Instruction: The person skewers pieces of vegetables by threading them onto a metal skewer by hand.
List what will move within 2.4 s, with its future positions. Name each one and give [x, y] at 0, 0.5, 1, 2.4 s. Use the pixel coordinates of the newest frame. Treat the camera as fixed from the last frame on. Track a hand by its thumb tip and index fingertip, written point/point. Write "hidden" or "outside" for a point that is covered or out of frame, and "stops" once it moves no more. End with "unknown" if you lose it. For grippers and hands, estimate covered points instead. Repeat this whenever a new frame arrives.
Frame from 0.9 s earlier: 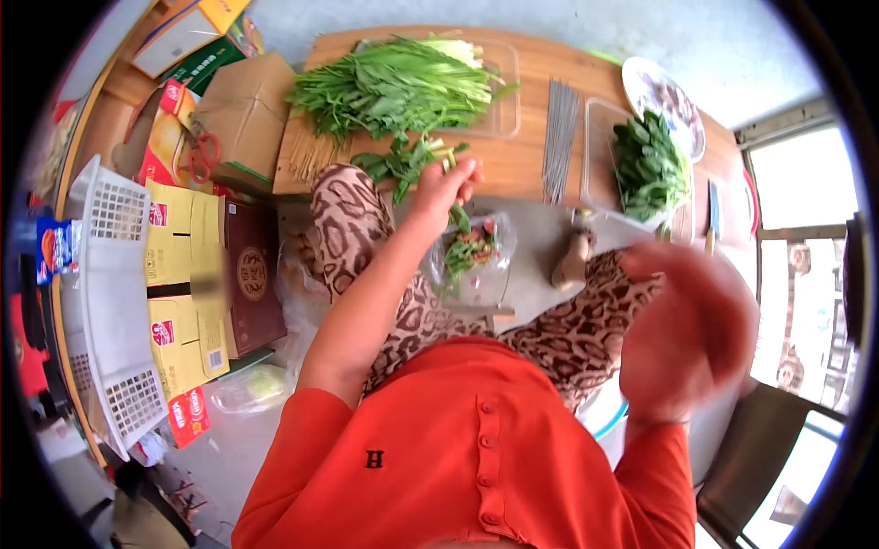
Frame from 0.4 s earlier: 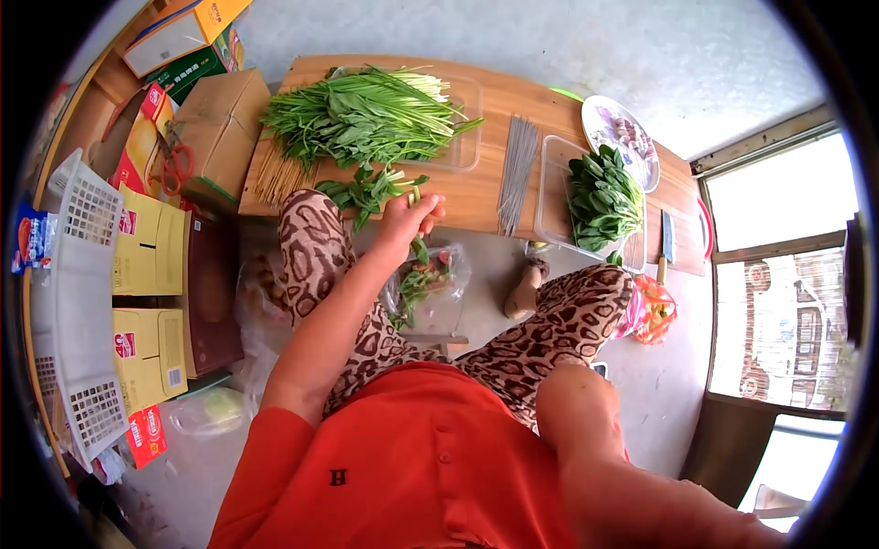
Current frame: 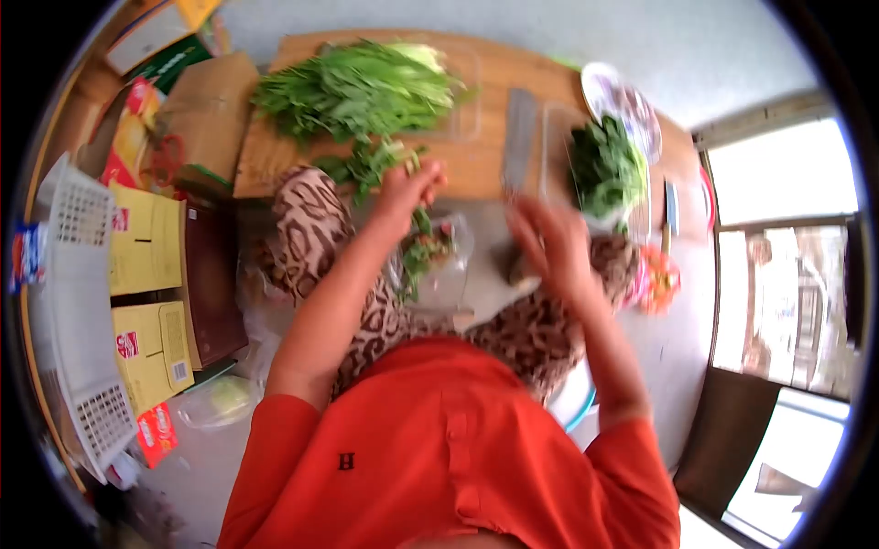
small bunch of leafy greens: [371, 162] [379, 159] [379, 157] [415, 175]
left hand: [434, 166]/[441, 170] [443, 167]/[451, 171] [444, 169]/[450, 172] [448, 154]/[454, 151]
right hand: [523, 226]/[521, 208] [511, 167]/[516, 167] [511, 174]/[511, 178] [573, 151]/[561, 147]

